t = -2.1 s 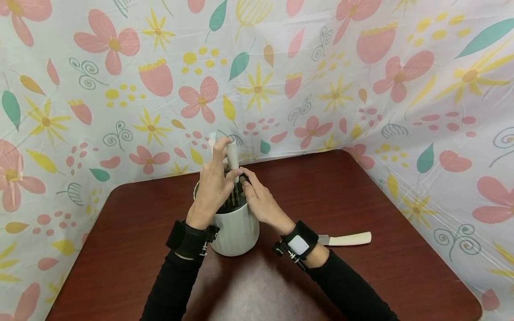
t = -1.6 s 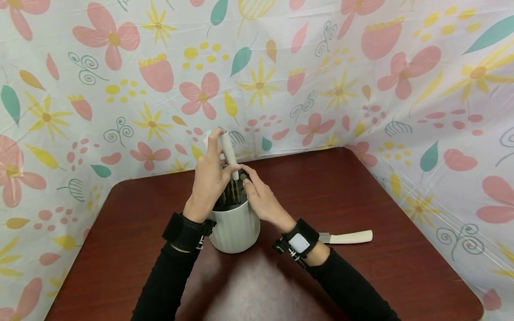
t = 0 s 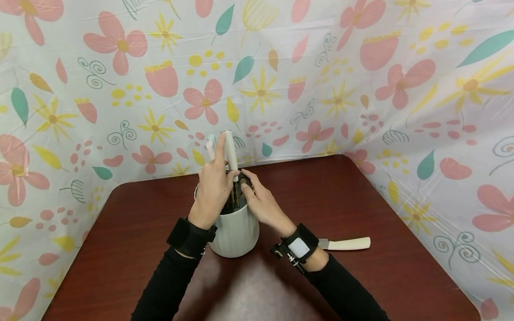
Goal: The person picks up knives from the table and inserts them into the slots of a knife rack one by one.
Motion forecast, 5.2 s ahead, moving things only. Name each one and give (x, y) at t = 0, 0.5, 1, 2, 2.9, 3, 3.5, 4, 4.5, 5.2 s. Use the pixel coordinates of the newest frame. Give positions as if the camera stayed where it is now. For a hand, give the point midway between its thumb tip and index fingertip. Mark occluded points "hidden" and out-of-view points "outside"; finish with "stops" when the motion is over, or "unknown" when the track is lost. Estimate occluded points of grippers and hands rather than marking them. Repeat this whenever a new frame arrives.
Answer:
left hand: (240, 152) (240, 150) (243, 169) (262, 233) (271, 252) (275, 253) (309, 272) (340, 303) outside outside
right hand: (250, 176) (258, 164) (268, 169) (297, 223) (308, 238) (310, 235) (338, 218) (351, 228) (353, 244) (360, 248)

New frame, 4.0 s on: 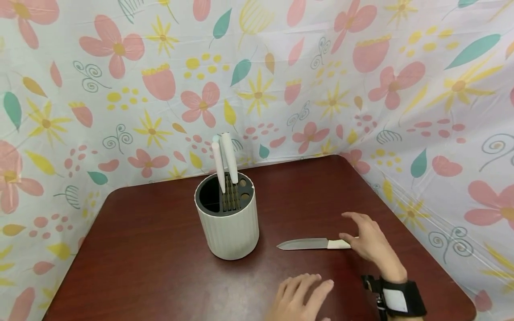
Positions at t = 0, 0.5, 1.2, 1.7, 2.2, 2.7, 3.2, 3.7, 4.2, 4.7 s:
cream-handled knife: (326, 243) (328, 241) (331, 243) (332, 235) (328, 234) (315, 230) (305, 222) (294, 228) (287, 236) (290, 250)
left hand: (342, 299) outside outside (341, 297) (311, 275) (288, 257) (276, 248) (281, 243) (286, 244) (293, 253)
right hand: (349, 226) (351, 242) (358, 245) (359, 235) (349, 229) (328, 221) (309, 211) (297, 218) (285, 230) (281, 245)

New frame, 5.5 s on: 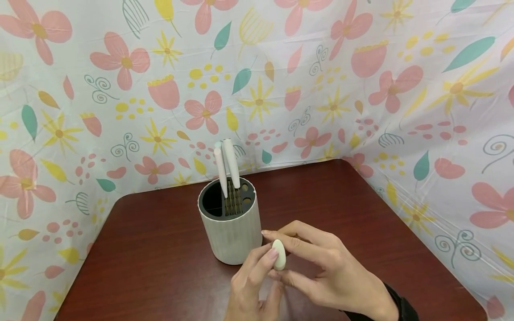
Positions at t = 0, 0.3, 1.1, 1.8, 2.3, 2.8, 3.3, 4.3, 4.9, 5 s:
cream-handled knife: (278, 256) (276, 256) (264, 247) (252, 238) (248, 234) (232, 234) (225, 208) (230, 189) (231, 185) (231, 184)
left hand: (288, 262) (287, 261) (277, 252) (267, 244) (262, 240) (246, 235) (241, 211) (237, 184) (235, 179) (236, 178)
right hand: (276, 256) (273, 256) (273, 201) (259, 181) (254, 182) stops

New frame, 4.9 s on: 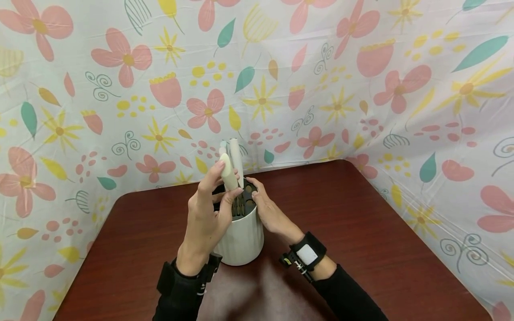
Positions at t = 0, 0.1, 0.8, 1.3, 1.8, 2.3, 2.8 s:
left hand: (238, 180) (238, 178) (241, 173) (246, 176) (246, 176) (247, 174) (246, 171)

